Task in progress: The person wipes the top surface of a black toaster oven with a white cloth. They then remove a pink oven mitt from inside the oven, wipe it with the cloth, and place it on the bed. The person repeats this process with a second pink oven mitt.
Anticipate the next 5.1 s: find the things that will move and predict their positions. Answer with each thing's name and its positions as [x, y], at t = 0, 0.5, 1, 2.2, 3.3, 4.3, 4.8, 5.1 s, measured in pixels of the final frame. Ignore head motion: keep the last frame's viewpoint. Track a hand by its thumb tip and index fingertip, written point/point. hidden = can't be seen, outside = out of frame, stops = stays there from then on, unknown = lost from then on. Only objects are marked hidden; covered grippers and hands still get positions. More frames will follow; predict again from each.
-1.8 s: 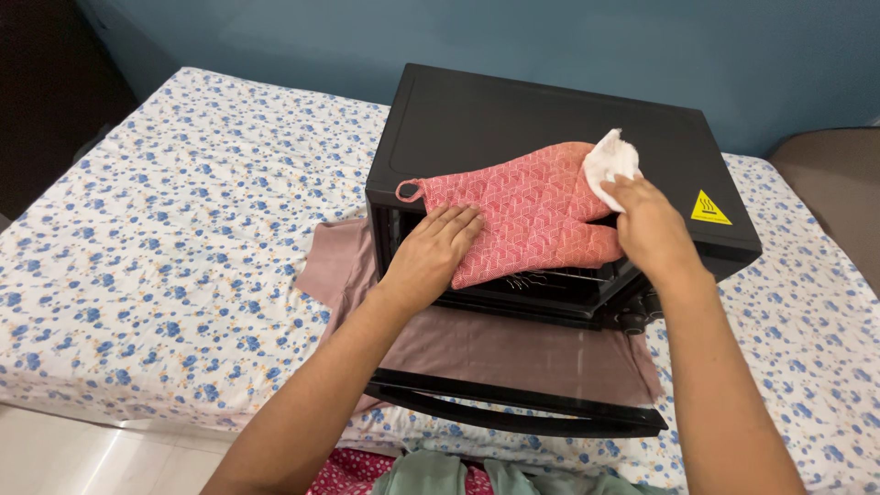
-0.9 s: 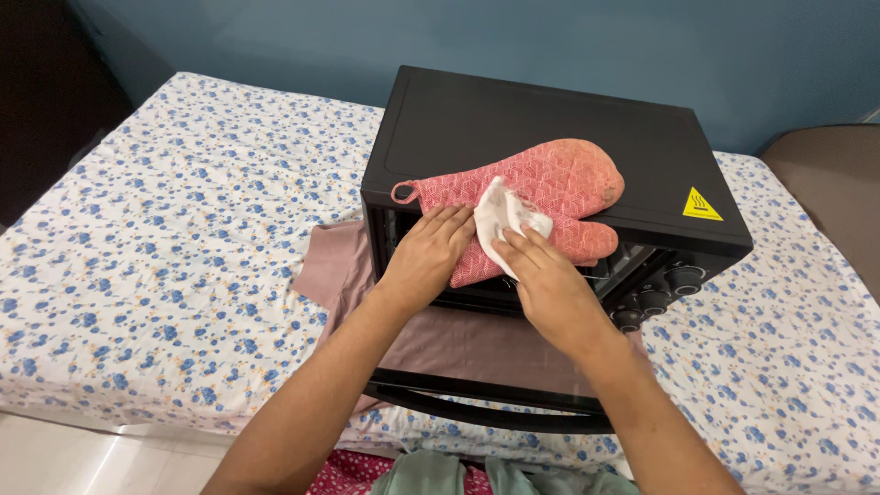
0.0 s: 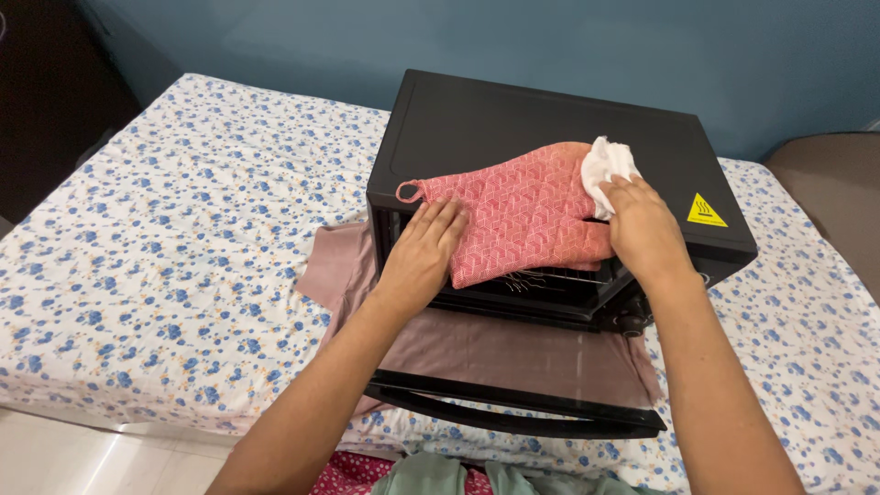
pink quilted oven mitt: [523, 213] [534, 187] [532, 200] [521, 212] [538, 205] [521, 213] stops
white cloth: [606, 168] [507, 176] [459, 169] [590, 160] [497, 216] [593, 209] [606, 209] [625, 201]
right hand: [620, 213]/[601, 186] [519, 223]/[501, 198] [476, 216]/[449, 190] [609, 203]/[586, 179] [508, 281]/[492, 239] [581, 280]/[585, 231] [598, 269]/[602, 223] [619, 253]/[629, 213]

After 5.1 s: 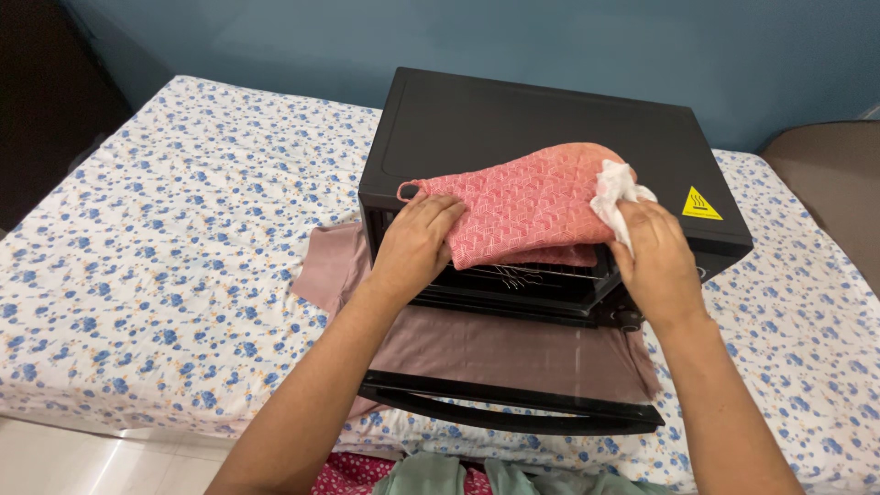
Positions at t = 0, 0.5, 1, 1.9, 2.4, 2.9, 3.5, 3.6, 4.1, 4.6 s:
pink quilted oven mitt: [520, 206] [531, 196] [549, 186] [523, 166] [497, 185] [499, 183] [517, 165] [516, 165] [502, 187] [495, 181]
white cloth: [617, 193] [658, 154] [677, 121] [645, 92] [547, 166] [548, 164] [490, 182] [491, 180] [548, 153] [535, 150]
left hand: [441, 238]/[463, 204] [451, 238]/[466, 206] [468, 234]/[472, 207] [461, 207]/[459, 210] [445, 205]/[438, 226] [460, 255]/[476, 212] [465, 254]/[477, 216] [466, 255]/[477, 214] [470, 259]/[479, 214] [489, 263]/[466, 198]
right hand: [613, 244]/[622, 203] [641, 202]/[667, 168] [652, 170]/[685, 136] [626, 145]/[657, 102] [547, 206]/[551, 175] [547, 202]/[549, 176] [509, 232]/[484, 200] [517, 223]/[492, 197] [571, 190]/[553, 163] [550, 192]/[535, 165]

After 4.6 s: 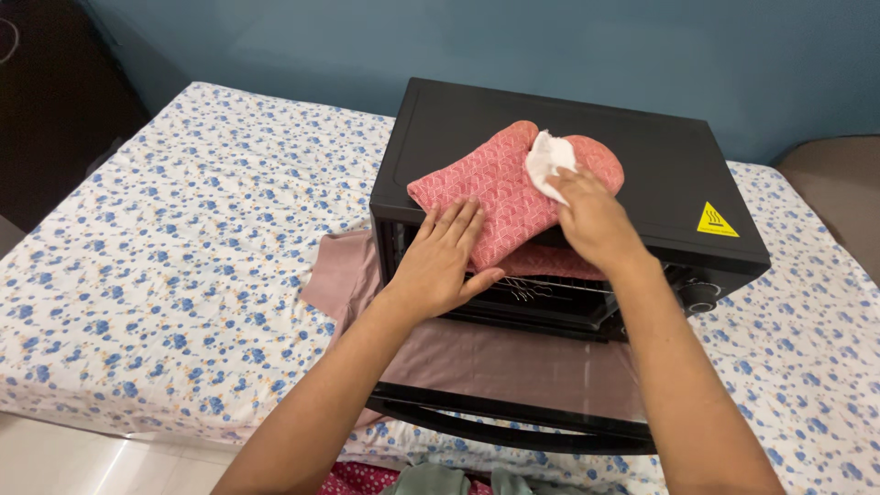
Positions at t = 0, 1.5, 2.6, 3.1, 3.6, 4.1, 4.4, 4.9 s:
pink quilted oven mitt: [509, 193] [513, 193] [527, 190] [516, 195] [501, 192] [524, 182] [532, 176] [501, 194]
white cloth: [550, 161] [580, 161] [498, 213] [609, 182] [526, 177] [447, 176] [456, 167] [490, 145]
left hand: [501, 275]/[479, 209] [474, 269]/[476, 208] stops
right hand: [564, 204]/[549, 176] [596, 203]/[576, 183] [514, 269]/[491, 234] [624, 224]/[607, 196] [542, 220]/[525, 199] [478, 205]/[448, 188] [488, 195]/[459, 179] [516, 182]/[490, 157]

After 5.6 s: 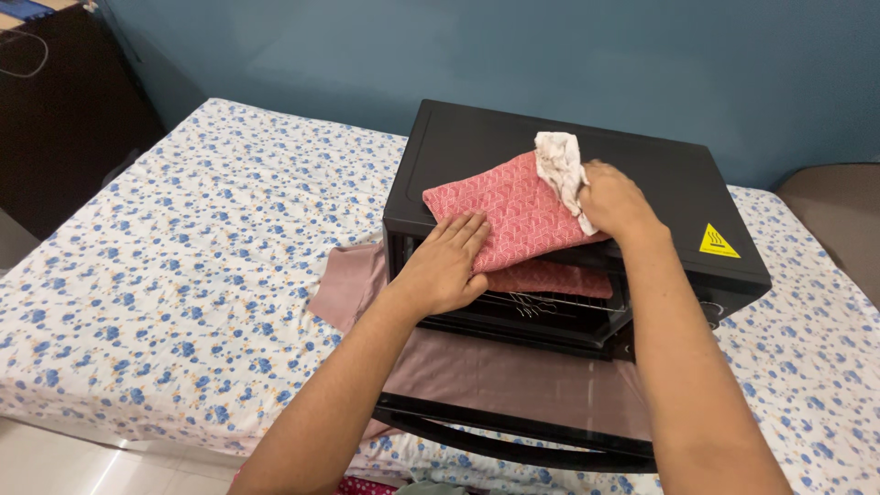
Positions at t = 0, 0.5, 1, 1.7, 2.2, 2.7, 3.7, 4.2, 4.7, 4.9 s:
pink quilted oven mitt: [520, 206] [518, 207] [517, 207] [545, 193] [515, 212] [526, 210] [520, 211] [542, 197] [527, 209] [528, 209]
white cloth: [560, 166] [548, 163] [548, 167] [481, 185] [518, 180] [614, 176] [550, 174] [508, 194] [586, 186] [614, 185]
right hand: [588, 182]/[583, 162] [536, 186]/[557, 157] [532, 192]/[535, 177] [497, 217]/[494, 193] [546, 207]/[537, 189] [631, 191]/[628, 176] [550, 221]/[551, 189] [536, 242]/[520, 214] [619, 233]/[605, 202] [644, 229]/[633, 198]

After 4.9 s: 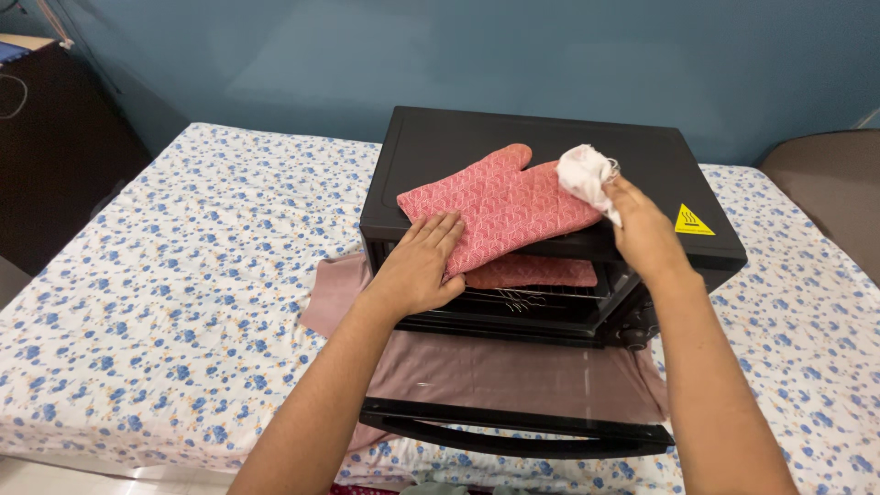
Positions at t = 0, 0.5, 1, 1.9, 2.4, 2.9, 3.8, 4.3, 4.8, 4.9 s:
pink quilted oven mitt: [500, 205] [500, 197] [507, 182] [499, 180] [502, 178] [499, 184] [505, 168] [491, 184] stops
white cloth: [586, 175] [601, 180] [476, 198] [448, 218] [485, 205] [553, 203] [449, 184] [510, 181] [577, 175] [596, 173]
left hand: [458, 278]/[458, 220] [439, 256]/[448, 214] [432, 237]/[427, 206] [447, 228]/[437, 181] [463, 236]/[442, 190] stops
right hand: [619, 215]/[605, 185] [630, 219]/[619, 186] [523, 239]/[500, 211] [450, 236]/[447, 191] [503, 228]/[488, 198] [569, 225]/[560, 195] [464, 203]/[454, 179] [524, 197]/[518, 177] [592, 192]/[595, 167] [604, 186]/[608, 162]

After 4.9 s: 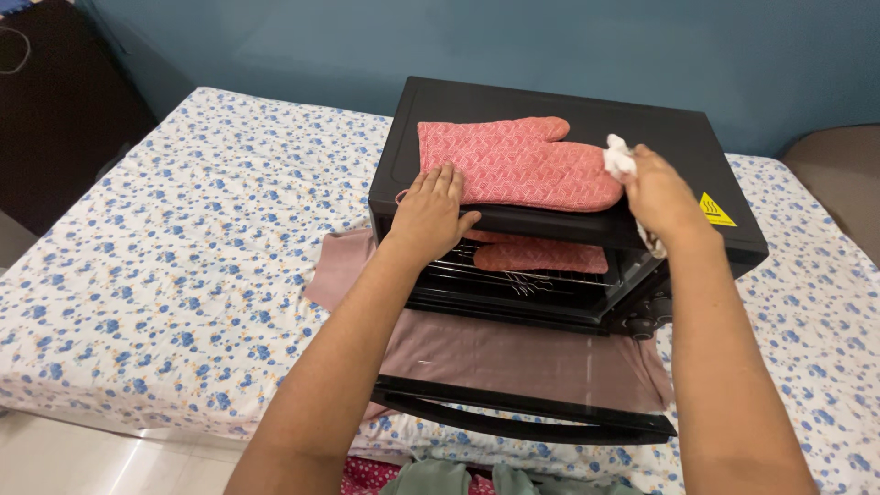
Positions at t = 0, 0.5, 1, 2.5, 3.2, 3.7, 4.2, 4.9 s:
white cloth: [619, 158] [439, 149] [440, 145] [563, 141] [595, 152] [672, 177] [660, 196] [660, 196]
right hand: [626, 172]/[631, 146] [456, 161]/[442, 135] [460, 161]/[451, 137] [577, 163]/[577, 156] [609, 170]/[609, 155] [636, 195]/[622, 151] [583, 220]/[572, 183] [541, 223]/[556, 180]

